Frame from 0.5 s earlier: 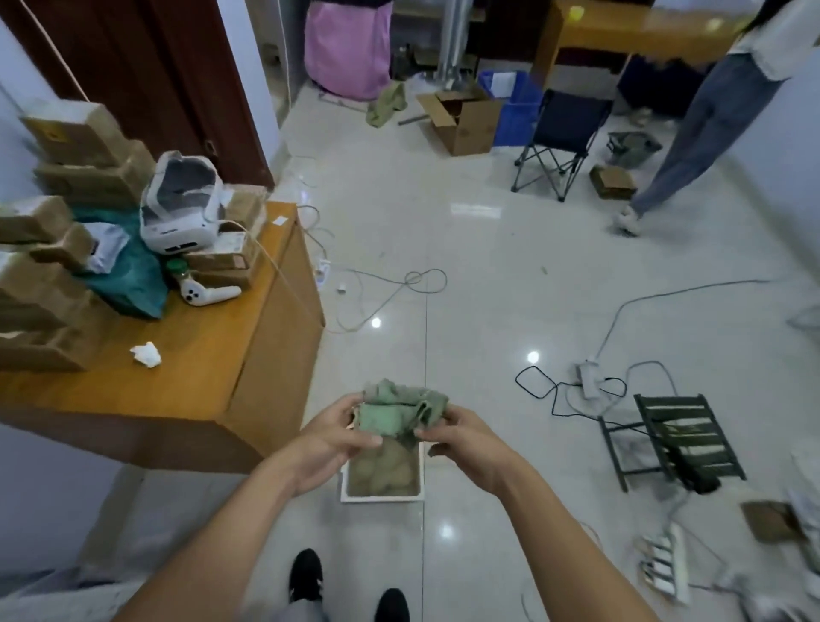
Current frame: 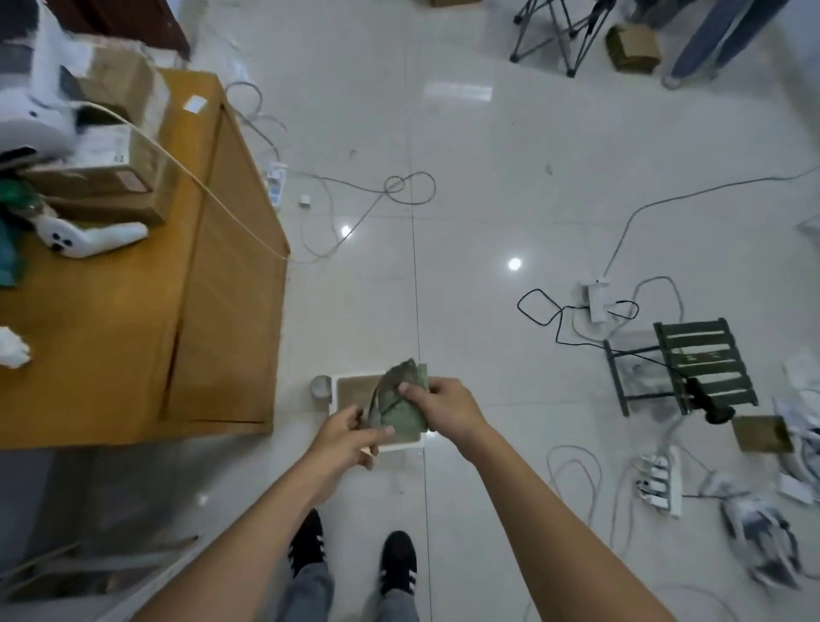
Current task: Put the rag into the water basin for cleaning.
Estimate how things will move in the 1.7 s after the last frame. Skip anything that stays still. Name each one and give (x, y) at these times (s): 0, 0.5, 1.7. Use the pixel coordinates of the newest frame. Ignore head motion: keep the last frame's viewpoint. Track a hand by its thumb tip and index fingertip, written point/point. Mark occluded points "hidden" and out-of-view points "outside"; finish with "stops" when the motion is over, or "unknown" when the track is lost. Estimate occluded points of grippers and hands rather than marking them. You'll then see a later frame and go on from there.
green rag: (398, 400) (364, 422) (365, 417)
left hand: (399, 437)/(389, 417) (353, 418)/(351, 423) (354, 426)/(350, 426)
right hand: (404, 383)/(406, 400) (378, 421)/(380, 427) (378, 426)/(386, 419)

